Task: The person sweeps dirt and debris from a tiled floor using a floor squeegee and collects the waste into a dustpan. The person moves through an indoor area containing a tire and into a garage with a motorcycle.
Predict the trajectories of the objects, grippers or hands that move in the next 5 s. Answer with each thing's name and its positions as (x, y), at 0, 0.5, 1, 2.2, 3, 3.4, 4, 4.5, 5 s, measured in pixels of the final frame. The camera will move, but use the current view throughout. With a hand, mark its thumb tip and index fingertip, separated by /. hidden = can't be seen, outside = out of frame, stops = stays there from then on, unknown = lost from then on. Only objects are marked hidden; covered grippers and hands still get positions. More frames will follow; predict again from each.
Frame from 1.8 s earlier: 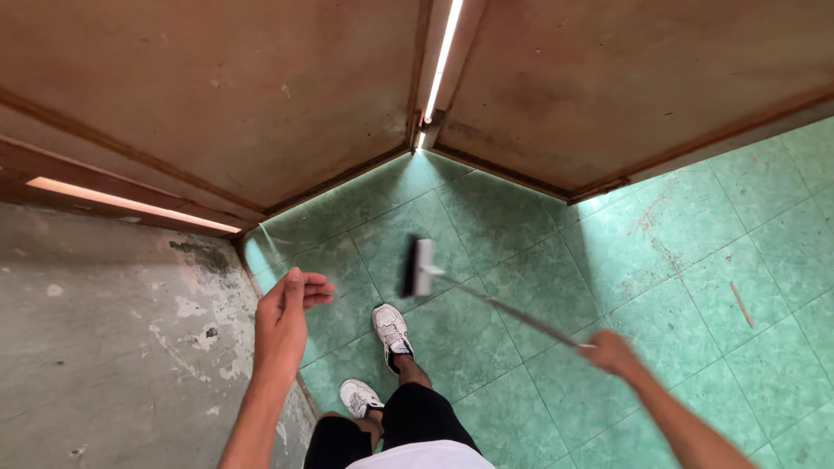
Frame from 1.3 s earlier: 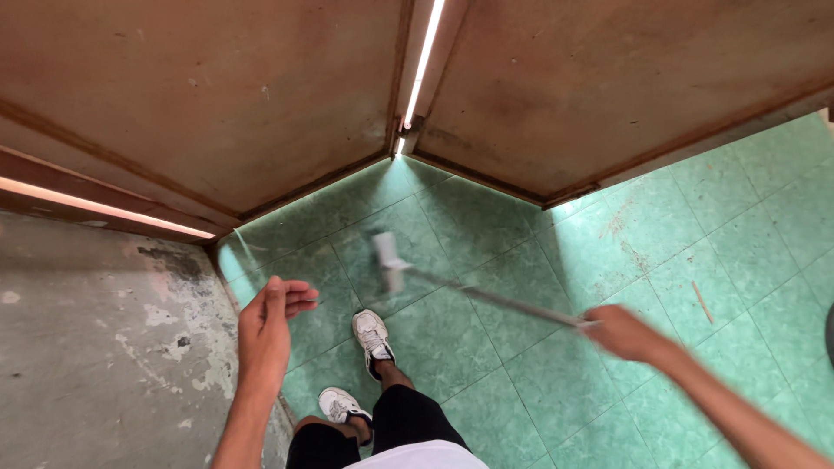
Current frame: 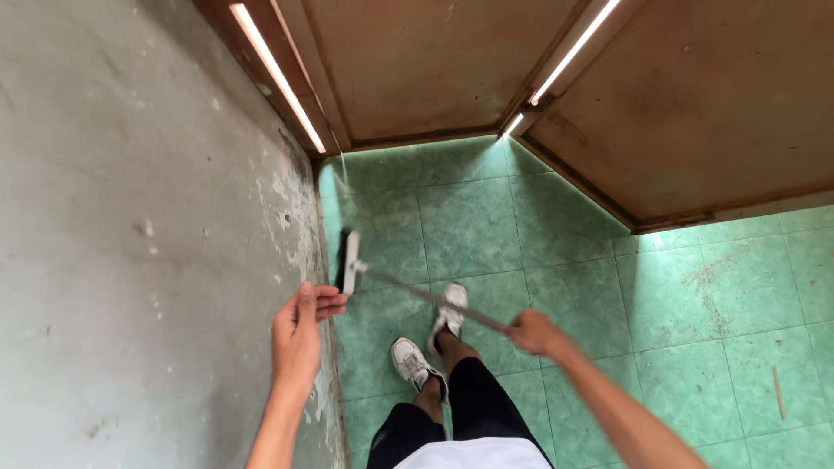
long-handled broom with white head and black bristles: (433, 298) (676, 333) (538, 285) (620, 225) (593, 201) (623, 202) (640, 205) (551, 169) (698, 243)
left hand: (306, 284)/(336, 292) (413, 244)/(434, 259) (550, 179)/(558, 201) (677, 100)/(670, 131) (608, 39)/(606, 58) (585, 19)/(582, 40) (586, 48)/(586, 62) (545, 45)/(543, 59) (601, 4)/(601, 22)
right hand: (503, 330)/(513, 336) (743, 381)/(764, 390) (601, 334)/(611, 347) (659, 268)/(667, 280) (650, 258)/(653, 270) (658, 266)/(660, 254) (715, 239)/(731, 251) (597, 195)/(611, 203) (724, 246)/(738, 261)

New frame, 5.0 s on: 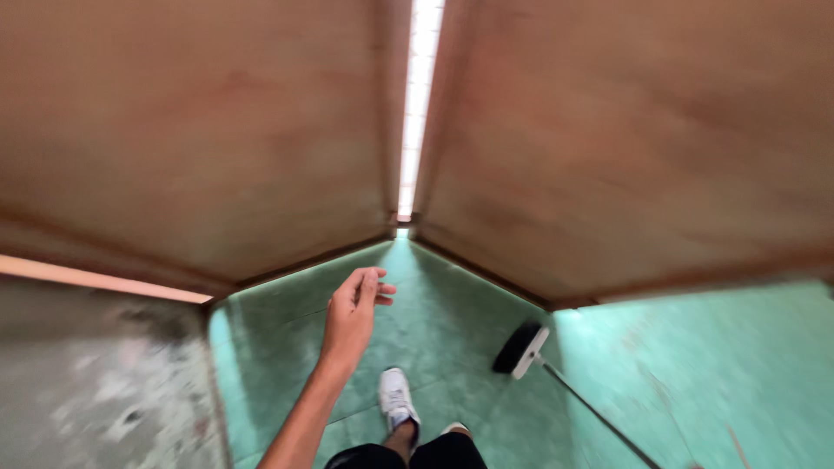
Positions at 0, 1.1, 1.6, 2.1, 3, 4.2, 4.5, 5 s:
long-handled broom with white head and black bristles: (597, 413) (649, 375) (683, 390) (671, 391) (590, 398) outside outside (705, 437)
rusty brown folding metal door: (619, 150) (505, 58) (517, 58) (558, 76) (364, 189) (375, 260) stops
left hand: (373, 273)/(387, 276) (687, 85)/(634, 50) (696, 90)/(673, 60) (693, 154)/(650, 159) (377, 268)/(380, 273) (496, 335)/(470, 304) (605, 340)/(584, 308) (672, 335)/(651, 305)
right hand: (623, 415)/(642, 433) (699, 464)/outside (685, 437)/(675, 442) (688, 440)/(679, 448) (615, 428)/(605, 435) outside outside outside

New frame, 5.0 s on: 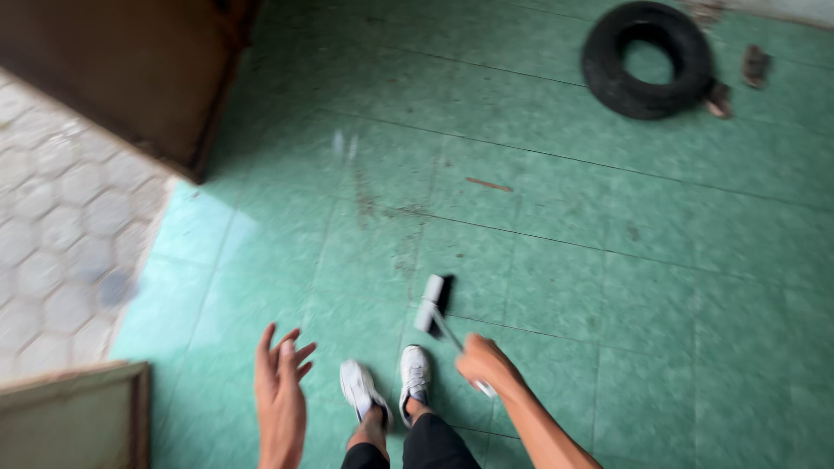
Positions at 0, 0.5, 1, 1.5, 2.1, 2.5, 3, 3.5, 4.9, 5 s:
long-handled broom with white head and black bristles: (452, 336) (517, 379) (643, 369) (501, 230) (627, 267) (522, 206) (754, 311) (602, 231) (475, 267) (474, 228)
left hand: (285, 345)/(271, 323) (384, 256)/(372, 240) (444, 218)/(428, 206) (417, 199)/(399, 193) (422, 137)/(407, 136) (459, 147)/(443, 147) (557, 125)/(539, 127) (575, 125)/(555, 129) (493, 184)/(468, 192) (478, 175)/(455, 183)
right hand: (471, 366)/(473, 372) outside (618, 384)/(621, 392) (524, 264)/(525, 271) (603, 287)/(609, 289) (540, 236)/(543, 243) (826, 351)/(832, 364) (568, 251)/(576, 253) (502, 276)/(506, 278) (512, 245)/(516, 246)

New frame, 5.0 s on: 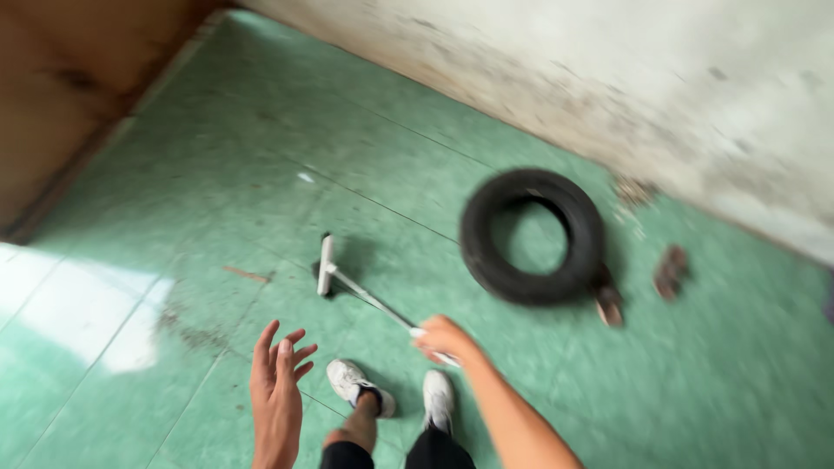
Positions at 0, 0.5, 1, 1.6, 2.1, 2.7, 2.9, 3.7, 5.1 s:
long-handled broom with white head and black bristles: (378, 304) (474, 282) (333, 266) (299, 415) (227, 269) (299, 349) (243, 277) (296, 402) (182, 314)
left hand: (285, 342)/(277, 321) (242, 331)/(234, 318) (174, 431)/(171, 425) outside outside outside outside outside outside
right hand: (412, 342)/(417, 346) (492, 311)/(498, 312) (399, 285)/(405, 270) (322, 362)/(328, 357) (240, 223)/(247, 206) (299, 291)/(302, 284) (233, 223)/(238, 208) (314, 349)/(316, 339) (194, 274)/(207, 257)

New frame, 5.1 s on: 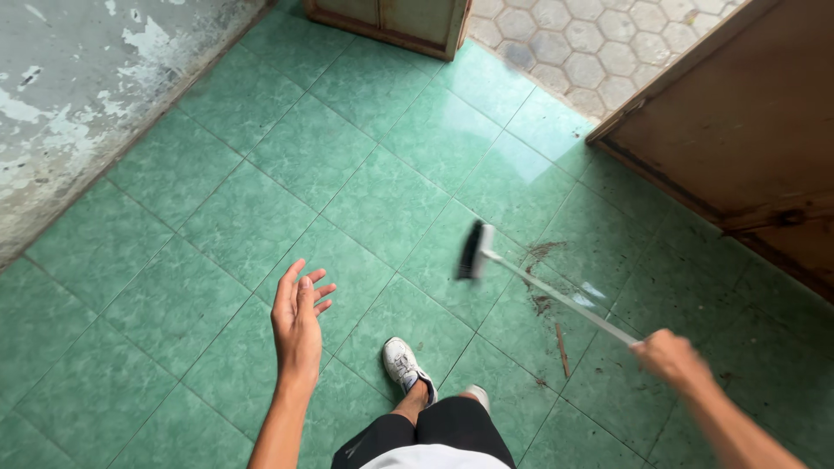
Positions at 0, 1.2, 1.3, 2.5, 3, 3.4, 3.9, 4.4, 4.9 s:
long-handled broom with white head and black bristles: (563, 298) (579, 253) (614, 249) (646, 201) (495, 118) (635, 184) (547, 101) (684, 164) (495, 63)
left hand: (304, 279)/(307, 260) (407, 191)/(412, 185) (420, 181)/(425, 176) (439, 80)/(441, 83) outside outside outside outside outside
right hand: (627, 345)/(641, 354) (632, 299)/(645, 311) (667, 294)/(679, 304) (713, 243)/(715, 251) (535, 155)/(543, 160) (671, 224)/(679, 234) (575, 155)/(576, 164) (733, 206)/(735, 218) (522, 109)/(525, 114)

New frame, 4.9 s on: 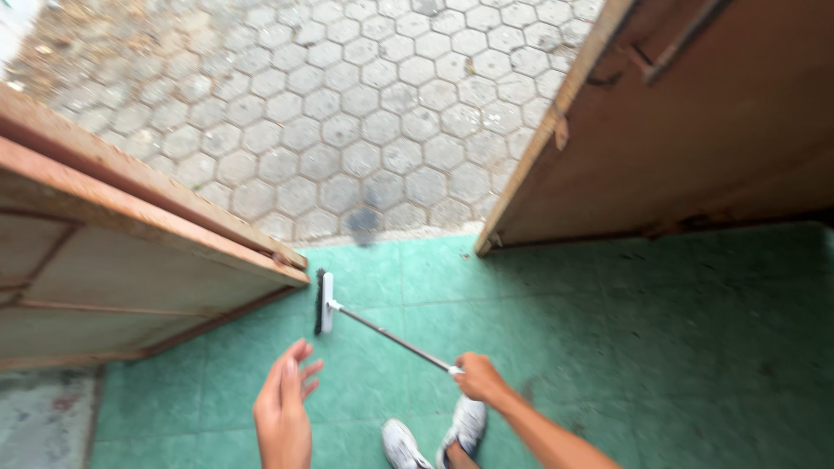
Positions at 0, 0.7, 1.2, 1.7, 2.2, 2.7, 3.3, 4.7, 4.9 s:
long-handled broom with white head and black bristles: (395, 339) (585, 389) (590, 434) outside hidden hidden hidden hidden hidden
left hand: (288, 366)/(300, 347) (336, 332)/(350, 316) (443, 337)/(456, 319) outside unknown
right hand: (453, 372)/(457, 365) (640, 457)/outside outside outside unknown

